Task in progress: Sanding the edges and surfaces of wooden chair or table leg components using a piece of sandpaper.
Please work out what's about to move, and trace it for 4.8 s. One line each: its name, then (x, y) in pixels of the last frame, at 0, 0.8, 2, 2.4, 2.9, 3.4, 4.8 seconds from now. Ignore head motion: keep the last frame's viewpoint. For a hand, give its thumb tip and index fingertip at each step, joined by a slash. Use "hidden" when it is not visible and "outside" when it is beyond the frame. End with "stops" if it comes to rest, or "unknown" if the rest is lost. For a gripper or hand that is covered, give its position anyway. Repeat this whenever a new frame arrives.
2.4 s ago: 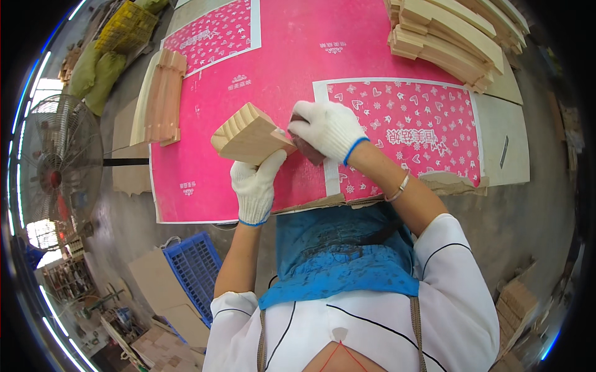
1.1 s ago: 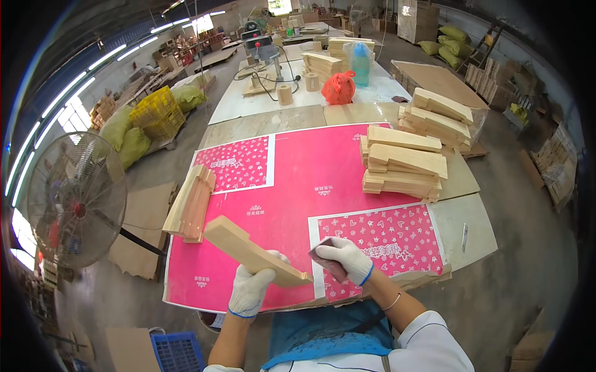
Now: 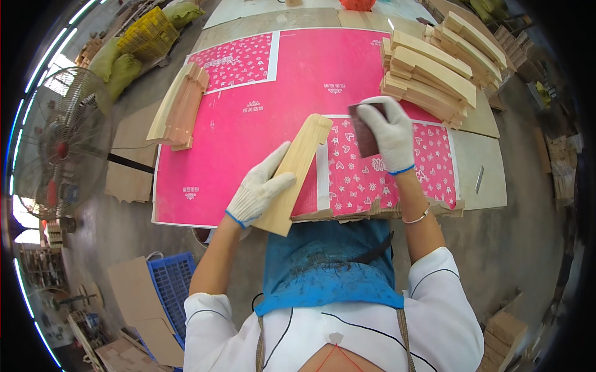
dark red sandpaper: (365, 130) (351, 130) (326, 149) (308, 193) (334, 133) (333, 105) (323, 163)
notched wooden leg piece: (293, 175) (281, 167) (288, 179) (286, 185) (281, 159) (295, 173) (256, 131)
left hand: (291, 175)/(283, 146) (268, 167)/(277, 148) (280, 211)/(300, 193) (281, 183)/(289, 170) (274, 161)/(278, 141) (283, 160)/(289, 151) (260, 122)/(245, 112)
right hand: (362, 109)/(361, 106) (345, 110)/(339, 114) (304, 138)/(306, 139) (303, 168)/(303, 163) (314, 119)/(309, 118) (322, 96)/(325, 92) (314, 153)/(320, 147)

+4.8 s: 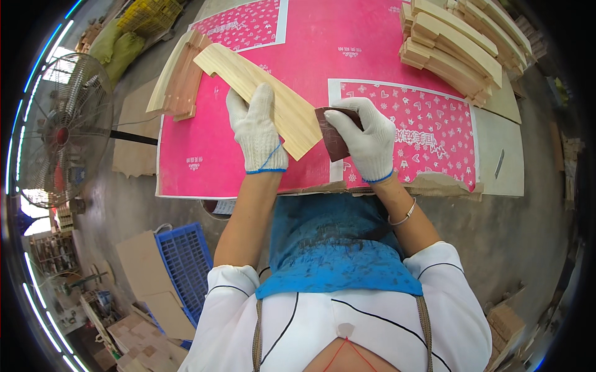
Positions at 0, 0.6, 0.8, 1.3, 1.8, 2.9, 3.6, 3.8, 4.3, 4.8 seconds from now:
dark red sandpaper: (335, 131) (313, 169) (332, 149) (349, 140) (358, 134) (356, 136) (227, 58) (216, 58) (217, 60) (210, 60)
notched wooden leg piece: (261, 96) (268, 93) (266, 88) (239, 106) (198, 89) (170, 64) stops
left hand: (265, 87)/(249, 77) (259, 83)/(248, 75) (253, 85)/(254, 72) (232, 92)/(235, 76) (219, 92)/(223, 84) (183, 78)/(165, 57) (184, 72)/(172, 59) (182, 75)/(171, 61) stops
right hand: (325, 120)/(332, 113) (312, 151)/(316, 137) (328, 128)/(330, 103) (339, 125)/(337, 114) (356, 114)/(356, 112) (352, 120)/(352, 117) (215, 50)/(224, 47) (205, 50)/(216, 48) (208, 47)/(208, 56) (209, 48)/(204, 52)

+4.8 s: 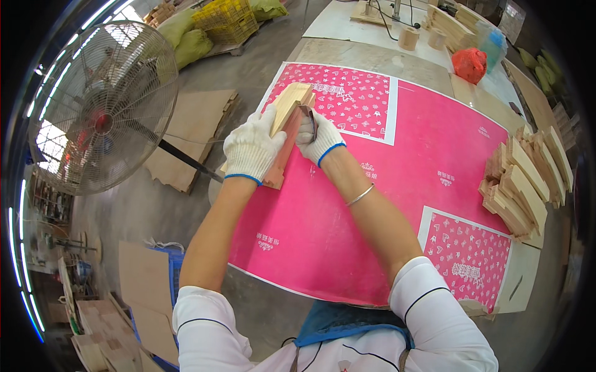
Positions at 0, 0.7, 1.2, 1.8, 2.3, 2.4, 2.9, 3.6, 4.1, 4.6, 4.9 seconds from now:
dark red sandpaper: (309, 122) (314, 119) (323, 119) (290, 129) (395, 193) (412, 213) (541, 243) (532, 210) (529, 209) (506, 244) (446, 249)
stack of wooden leg pieces: (515, 201) (515, 201) (515, 201) (515, 201) (515, 201) (515, 201) (515, 201) (506, 192) (506, 196) (476, 233) (404, 251)
notched wooden leg piece: (527, 194) (527, 194) (527, 194) (527, 194) (527, 194) (527, 194) (527, 194) (518, 185) (517, 187) (492, 222) (423, 236)
left hand: (280, 133)/(271, 108) (281, 133)/(272, 109) (284, 133)/(276, 109) (281, 133)/(273, 108) (274, 129)/(267, 99) (280, 127)/(270, 90) (482, 156)/(458, 140) (499, 157)/(482, 155) (501, 158)/(486, 158) (469, 189)/(455, 191) (375, 212)/(368, 210)
right hand: (311, 107)/(306, 110) (314, 104)/(307, 105) (322, 104)/(321, 110) (295, 107)/(303, 108) (400, 176)/(394, 170) (425, 197)/(418, 190) (553, 238)/(549, 228) (541, 201)/(534, 196) (539, 202)/(534, 197) (518, 238)/(514, 231) (465, 239)/(459, 231)

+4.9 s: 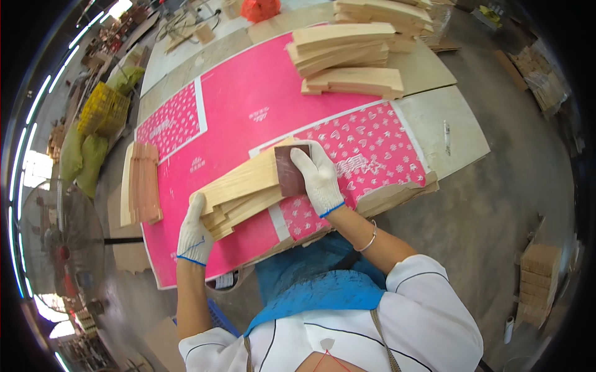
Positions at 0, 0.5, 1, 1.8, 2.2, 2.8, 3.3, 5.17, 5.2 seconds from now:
dark red sandpaper: (292, 170) (266, 146) (284, 161) (332, 170) (311, 180) (307, 182) (318, 166) (279, 139) (273, 133)
stack of wooden leg pieces: (250, 201) (234, 195) (243, 196) (251, 200) (249, 201) (249, 201) (258, 195) stops
notched wooden leg piece: (246, 179) (219, 171) (234, 173) (248, 185) (243, 190) (249, 186) (253, 184) (251, 178) (251, 178)
left hand: (200, 193)/(212, 192) (178, 200)/(192, 194) (189, 190)/(199, 184) (231, 217)/(212, 168) (229, 225)/(215, 182) (243, 215)/(235, 164) (260, 204)/(243, 161) (261, 200)/(237, 167) (261, 199)/(236, 167)
right hand: (299, 148)/(295, 146) (266, 127)/(261, 126) (285, 141)/(279, 139) (332, 151)/(320, 152) (312, 160)/(301, 160) (310, 163)/(299, 163) (319, 148)/(312, 149) (274, 133)/(276, 141) (268, 127)/(269, 136)

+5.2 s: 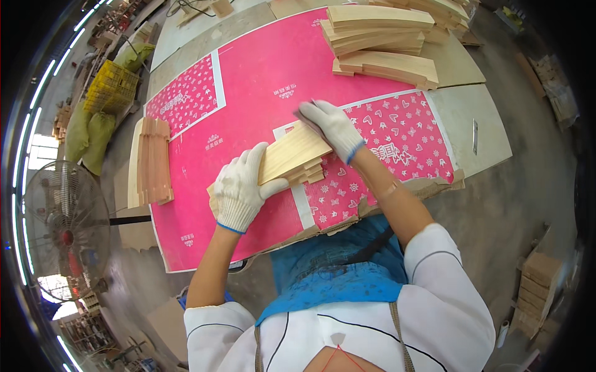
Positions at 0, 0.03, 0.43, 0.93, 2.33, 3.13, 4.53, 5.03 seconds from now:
dark red sandpaper: (308, 119) (303, 112) (343, 175) (342, 91) (294, 155) (320, 158) (287, 149) (281, 146)
notched wooden leg piece: (277, 159) (277, 159) (272, 151) (278, 163) (222, 198) (216, 194) (222, 161) (228, 150)
left hand: (286, 182)/(261, 146) (286, 182)/(261, 146) (280, 176)/(251, 142) (279, 210)/(253, 162) (256, 190)/(248, 164) (255, 194)/(249, 172) (258, 189)/(253, 168) (265, 177)/(254, 165)
right hand: (304, 112)/(304, 121) (297, 105)/(297, 115) (340, 157)/(338, 155) (327, 74)/(332, 69) (284, 133)/(289, 132) (306, 137)/(311, 131) (276, 135)/(286, 129) (271, 132)/(279, 126)

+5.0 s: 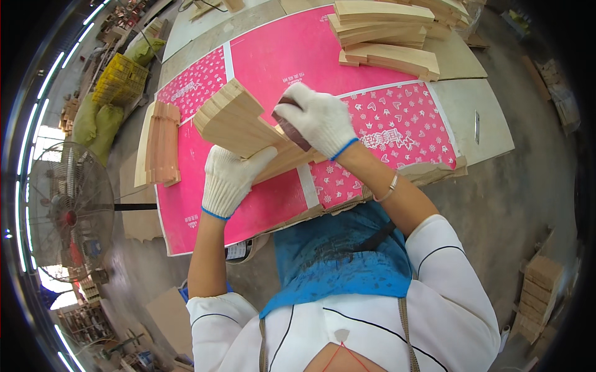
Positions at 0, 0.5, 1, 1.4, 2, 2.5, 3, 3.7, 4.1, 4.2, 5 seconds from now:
dark red sandpaper: (291, 126) (328, 124) (296, 203) (286, 159) (294, 117) (315, 120) (362, 119) (357, 130) (323, 105) (302, 131) (349, 87)
notched wooden leg piece: (238, 126) (208, 146) (202, 191) (218, 213) (281, 178) (292, 181) (285, 151) (293, 135) (316, 155) (337, 160) (291, 174)
left hand: (273, 152)/(263, 142) (264, 168)/(259, 143) (247, 182)/(242, 163) (244, 186)/(242, 167) (266, 172)/(273, 152) (277, 175)/(288, 158) (277, 145)/(280, 128) (288, 161)/(273, 123) (293, 203)/(286, 145) (308, 212)/(308, 152) (278, 190)/(313, 197)
right hand: (281, 111)/(289, 107) (317, 103)/(317, 104) (293, 177)/(300, 173) (279, 147)/(287, 139) (281, 112)/(283, 103) (303, 121)/(303, 112) (357, 101)/(356, 99) (356, 111)/(360, 110) (317, 91)/(310, 99) (303, 117)/(301, 113) (343, 63)/(342, 62)

